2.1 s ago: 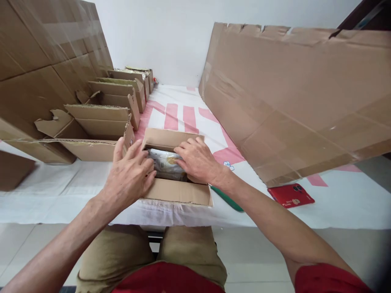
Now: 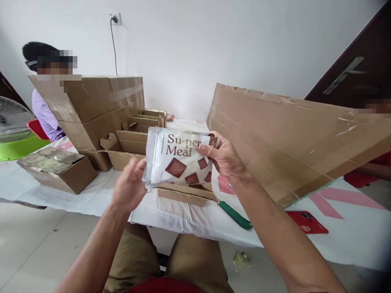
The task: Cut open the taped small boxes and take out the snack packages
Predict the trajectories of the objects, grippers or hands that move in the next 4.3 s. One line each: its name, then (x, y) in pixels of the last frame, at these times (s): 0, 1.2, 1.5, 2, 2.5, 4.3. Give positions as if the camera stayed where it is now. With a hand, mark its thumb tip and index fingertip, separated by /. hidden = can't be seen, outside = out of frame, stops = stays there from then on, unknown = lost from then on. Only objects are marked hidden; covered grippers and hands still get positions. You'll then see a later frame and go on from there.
white Super Meal snack pouch: (180, 157) (171, 72) (126, 122) (109, 172) (126, 166) (141, 171)
small white label sticker: hidden (130, 204) (130, 204) hidden hidden (236, 196)
left hand: (142, 157)/(162, 160) (131, 92)/(127, 89) (99, 138)/(98, 132) (103, 178)/(99, 178) (117, 170)/(113, 171) unknown
right hand: (196, 147)/(201, 141) (197, 101)/(204, 98) (154, 147)/(160, 141) (129, 181)/(127, 175) (141, 172)/(139, 171) (240, 197)/(235, 195)

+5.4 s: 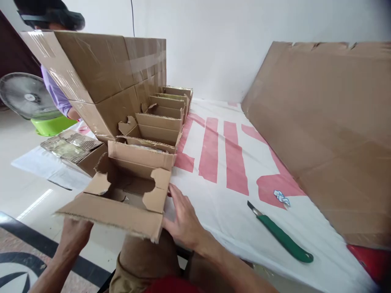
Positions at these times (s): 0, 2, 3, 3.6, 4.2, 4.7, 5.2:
small cardboard box with yellow tape: (125, 189) (157, 136) (157, 136) (157, 136) (157, 136) (159, 136) (155, 137)
small taped box with torn corrugated top: (75, 152) (75, 152) (95, 164) (190, 189) (202, 191) stops
right hand: (162, 217)/(168, 183) (176, 164)/(179, 153) (128, 173)/(127, 155) (215, 191)/(212, 179) unknown

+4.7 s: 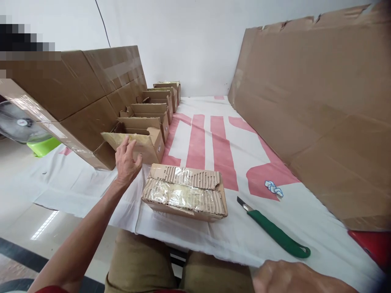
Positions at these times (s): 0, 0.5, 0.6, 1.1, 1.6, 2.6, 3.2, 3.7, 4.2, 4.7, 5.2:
green utility knife: (275, 230) (275, 230) (275, 230) (260, 219) (267, 224) (194, 187) (199, 188) (212, 190) (254, 202) (278, 238) (278, 238)
left hand: (140, 155)/(137, 141) (141, 159)/(136, 145) (140, 166)/(138, 155) (152, 186)/(154, 171) (163, 181)/(166, 171) (164, 188)/(168, 172) (164, 188)/(168, 172) (164, 189)/(167, 172) (160, 185)/(156, 170) (151, 198)/(145, 188) (151, 199)/(147, 189)

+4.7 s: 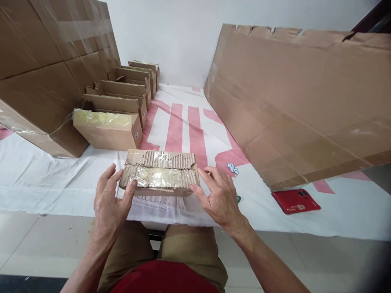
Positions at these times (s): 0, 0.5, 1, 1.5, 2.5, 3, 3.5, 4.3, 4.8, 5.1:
small taped box with torn corrugated top: (160, 173) (159, 173) (155, 177) (155, 184) (159, 186) (161, 175) (164, 161) (173, 143) stops
yellow snack box: hidden hidden (156, 172) (156, 172) (166, 159) (276, 143) (222, 159) (225, 205) (133, 195) (109, 193)
left hand: (133, 179)/(125, 171) (132, 180)/(128, 172) (128, 184)/(129, 182) (127, 192)/(130, 183) (129, 193)/(132, 183) (134, 195)/(124, 175) (148, 180)/(143, 174) (146, 205)/(143, 176) (96, 211)/(101, 190) (71, 204)/(82, 184)
right hand: (193, 183)/(196, 172) (185, 181)/(188, 172) (194, 194)/(189, 191) (173, 179)/(172, 168) (178, 155)/(183, 144) (298, 161)/(284, 140) (238, 170)/(235, 168) (258, 205)/(247, 173) (181, 201)/(181, 170) (154, 199)/(157, 176)

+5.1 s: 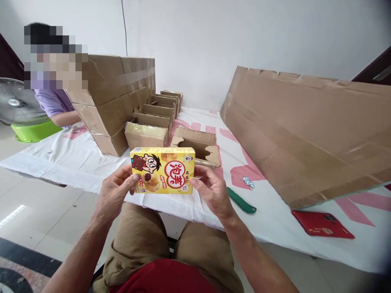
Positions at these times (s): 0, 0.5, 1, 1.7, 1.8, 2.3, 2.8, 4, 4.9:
yellow snack box: (162, 171) (160, 121) (199, 90) (125, 121) (121, 138) (143, 151) (143, 151) (138, 150) (138, 150)
left hand: (141, 174)/(140, 167) (132, 125)/(131, 116) (164, 87)/(161, 82) (103, 128)/(105, 126) (104, 145)/(104, 143) (132, 153)/(133, 152) (132, 154)/(132, 154) (113, 251)/(119, 255) (172, 166)/(162, 148)
right hand: (190, 178)/(190, 167) (191, 134)/(196, 124) (223, 112)/(230, 93) (158, 154)/(162, 121) (145, 166)/(149, 135) (154, 169)/(156, 154) (152, 167)/(157, 153) (153, 250)/(146, 252) (215, 178)/(222, 160)

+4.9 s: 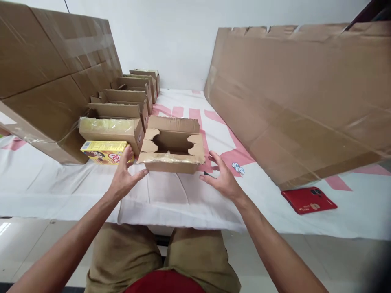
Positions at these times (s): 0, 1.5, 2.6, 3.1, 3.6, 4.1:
small taped box with torn corrugated top: (172, 146) (90, 167) (93, 158) (101, 147) (100, 147) (98, 151)
left hand: (146, 169)/(132, 146) (71, 192)/(53, 188) (106, 178)/(93, 175) (112, 164)/(101, 162) (110, 168)/(96, 164) (109, 175)/(96, 171)
right hand: (200, 174)/(207, 150) (128, 195)/(132, 172) (123, 191)/(126, 167) (128, 172)/(130, 155) (148, 150)/(144, 146) (152, 115)/(149, 113)

